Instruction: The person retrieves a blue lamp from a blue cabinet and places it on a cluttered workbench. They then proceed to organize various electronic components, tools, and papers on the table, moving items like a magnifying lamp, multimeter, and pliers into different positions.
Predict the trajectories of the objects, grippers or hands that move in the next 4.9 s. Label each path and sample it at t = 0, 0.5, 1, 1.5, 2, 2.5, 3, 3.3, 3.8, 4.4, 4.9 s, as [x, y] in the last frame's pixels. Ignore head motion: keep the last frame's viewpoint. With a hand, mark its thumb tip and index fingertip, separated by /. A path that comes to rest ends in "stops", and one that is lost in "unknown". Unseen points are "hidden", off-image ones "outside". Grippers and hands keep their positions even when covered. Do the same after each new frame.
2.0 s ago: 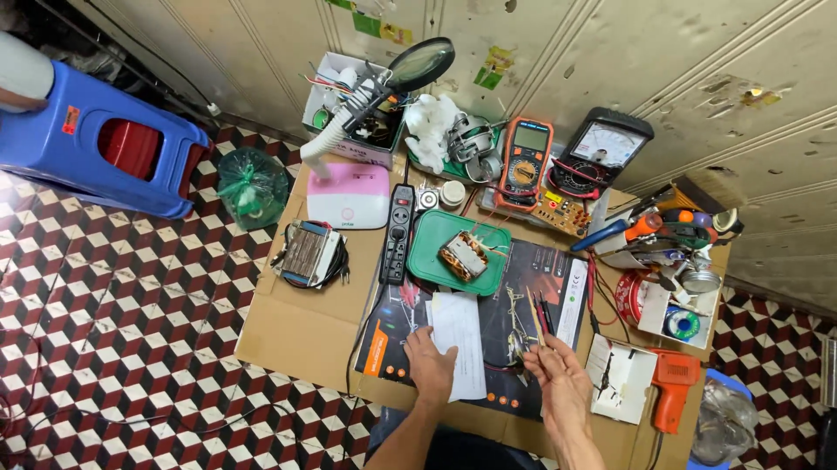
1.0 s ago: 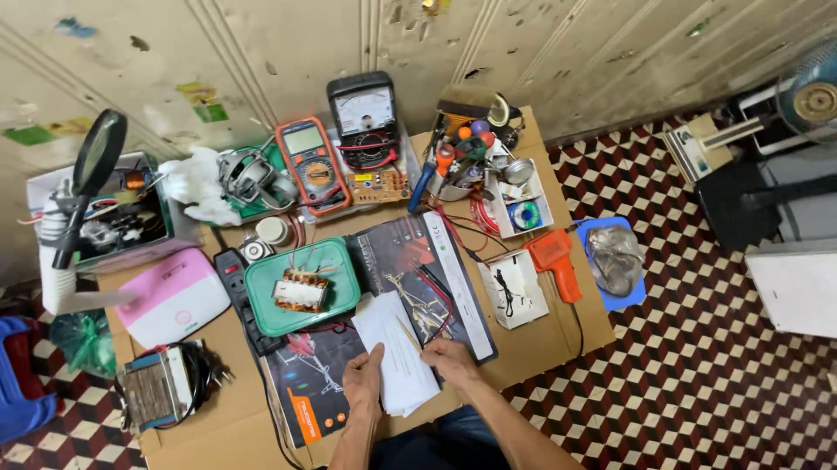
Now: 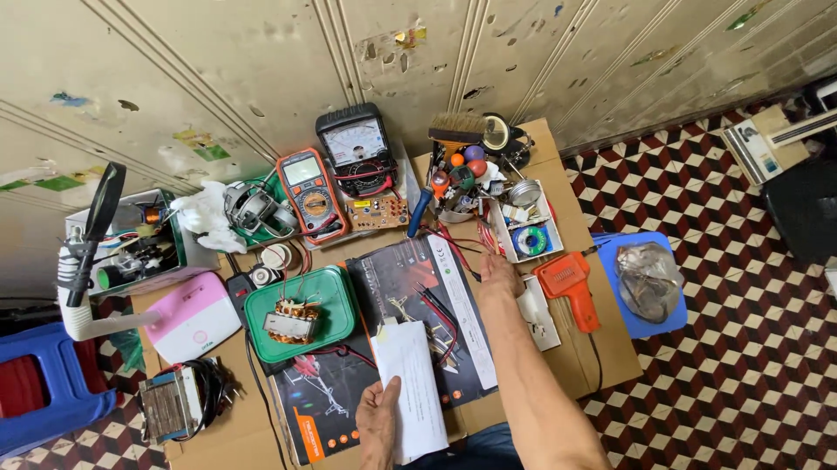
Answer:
folded white papers: [409, 389] [417, 373] [423, 385] [428, 380] [353, 449] outside outside outside outside hidden hidden
left hand: [394, 380]/[391, 385] [399, 369]/[403, 364] [409, 384]/[421, 371] [407, 379]/[408, 363] outside/[354, 458] outside outside outside outside unknown
right hand: [499, 252]/[496, 251] [460, 315]/[457, 311] [441, 362]/[437, 358] [444, 389]/[443, 389] [392, 438]/[396, 440] outside outside unknown

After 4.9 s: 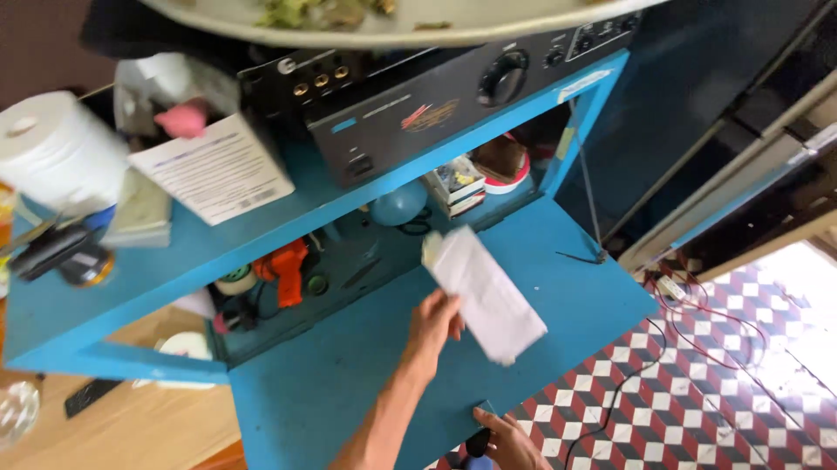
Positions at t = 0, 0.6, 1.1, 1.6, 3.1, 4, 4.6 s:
blue drop-down cabinet door: [438, 352] [424, 328] [382, 274] [485, 230] hidden hidden hidden
left hand: [457, 296]/[462, 305] [467, 337]/[487, 341] [406, 365]/[421, 361] [503, 395]/[508, 416] outside outside outside
right hand: [481, 406]/[474, 409] [462, 393]/[453, 390] [418, 230]/[425, 233] [547, 399]/[553, 407] outside outside outside

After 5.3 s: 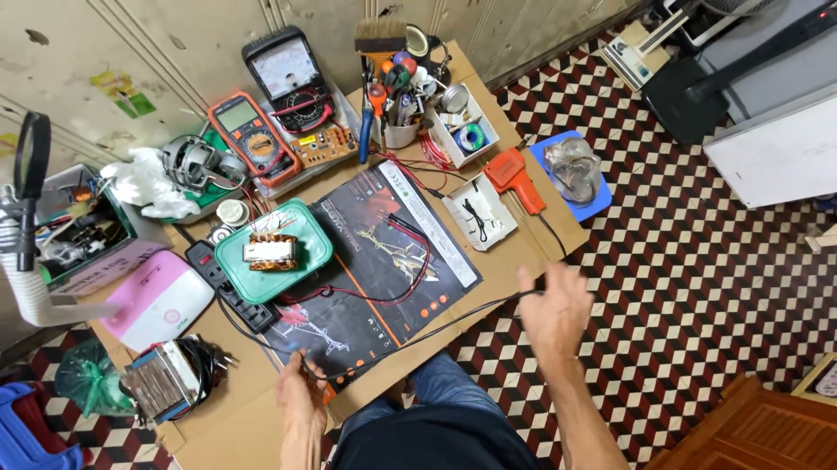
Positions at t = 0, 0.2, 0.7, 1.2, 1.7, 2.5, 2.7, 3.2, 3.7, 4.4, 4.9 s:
black soldering gun power cord: [425, 337] [419, 336] [388, 329] [359, 329] stops
left hand: [293, 352]/[304, 350] [292, 355]/[302, 353] [313, 350]/[323, 347] [227, 337]/[220, 326] [239, 308]/[232, 292] [227, 310]/[221, 294] [215, 341]/[204, 325] [190, 381]/[165, 383] [207, 369]/[188, 382] [209, 365]/[192, 379] [212, 360]/[189, 369]
right hand: [521, 275]/[543, 269] [488, 262]/[487, 252] [328, 350]/[323, 311] [399, 358]/[390, 334] [355, 352]/[345, 327] [304, 376]/[278, 334] [306, 377]/[282, 339] [310, 393]/[292, 363] [317, 397]/[302, 368] [321, 402]/[306, 371] [321, 396]/[309, 364]

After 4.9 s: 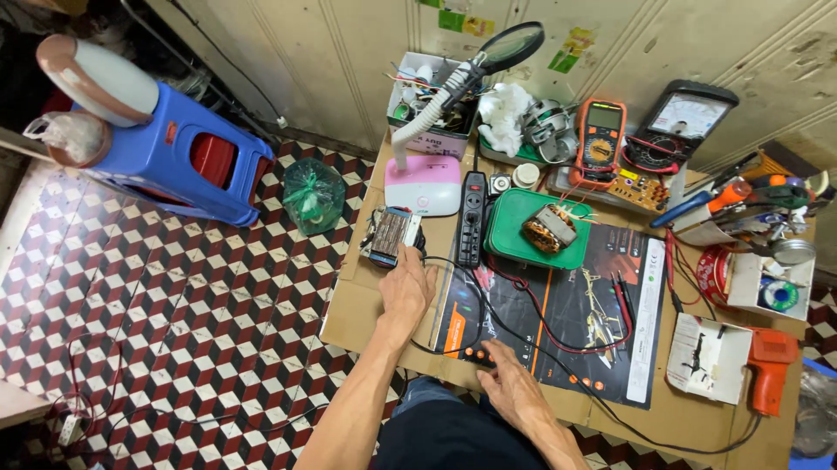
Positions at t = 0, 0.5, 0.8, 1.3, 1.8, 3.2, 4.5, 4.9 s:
green-lidded box with copper motor coil: [539, 230] [539, 230] [539, 230] [539, 230] [539, 230] [539, 238] [599, 231] [614, 234]
left hand: [435, 267]/[418, 256] [469, 237]/[472, 213] [466, 234]/[470, 221] [457, 232]/[465, 229] [451, 228]/[462, 221] [500, 224]/[480, 229] [557, 225]/[537, 225] [528, 334]/[533, 306]
right hand: [481, 373]/[487, 340] [492, 363]/[500, 332] [493, 346]/[501, 320] [500, 341]/[506, 317] [502, 340]/[509, 318] [572, 258]/[552, 256] [630, 254]/[610, 264] [664, 346]/[644, 344]

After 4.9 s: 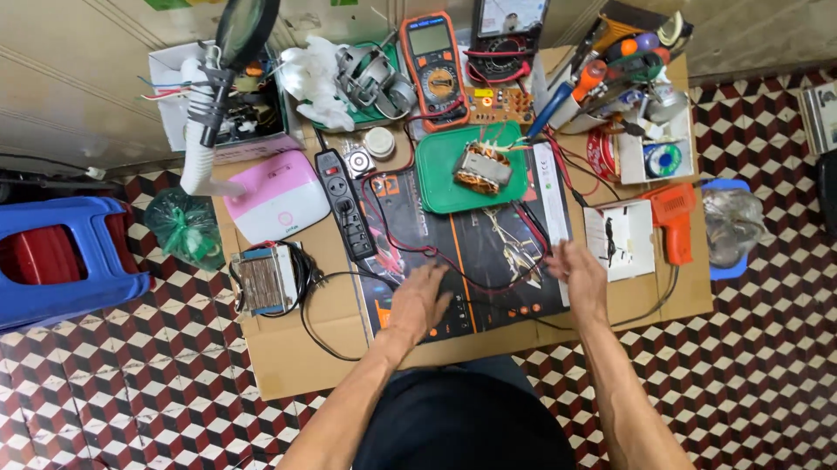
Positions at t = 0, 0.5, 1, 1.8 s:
left hand: [444, 291]/[440, 260] [454, 291]/[452, 274] [446, 276]/[446, 280] [563, 310]/[545, 254]
right hand: [575, 245]/[560, 245] [535, 354]/[523, 358] [531, 331]/[525, 325] [627, 280]/[547, 251]

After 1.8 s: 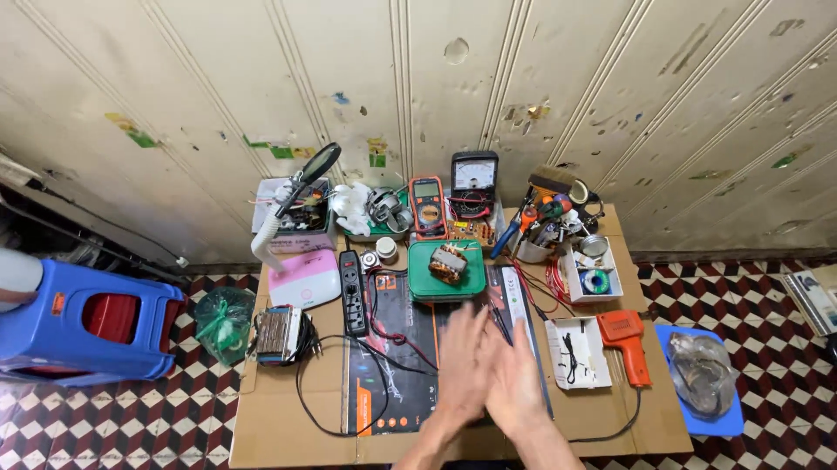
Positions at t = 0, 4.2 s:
right hand: [524, 321]/[481, 311] [597, 299]/[578, 217]

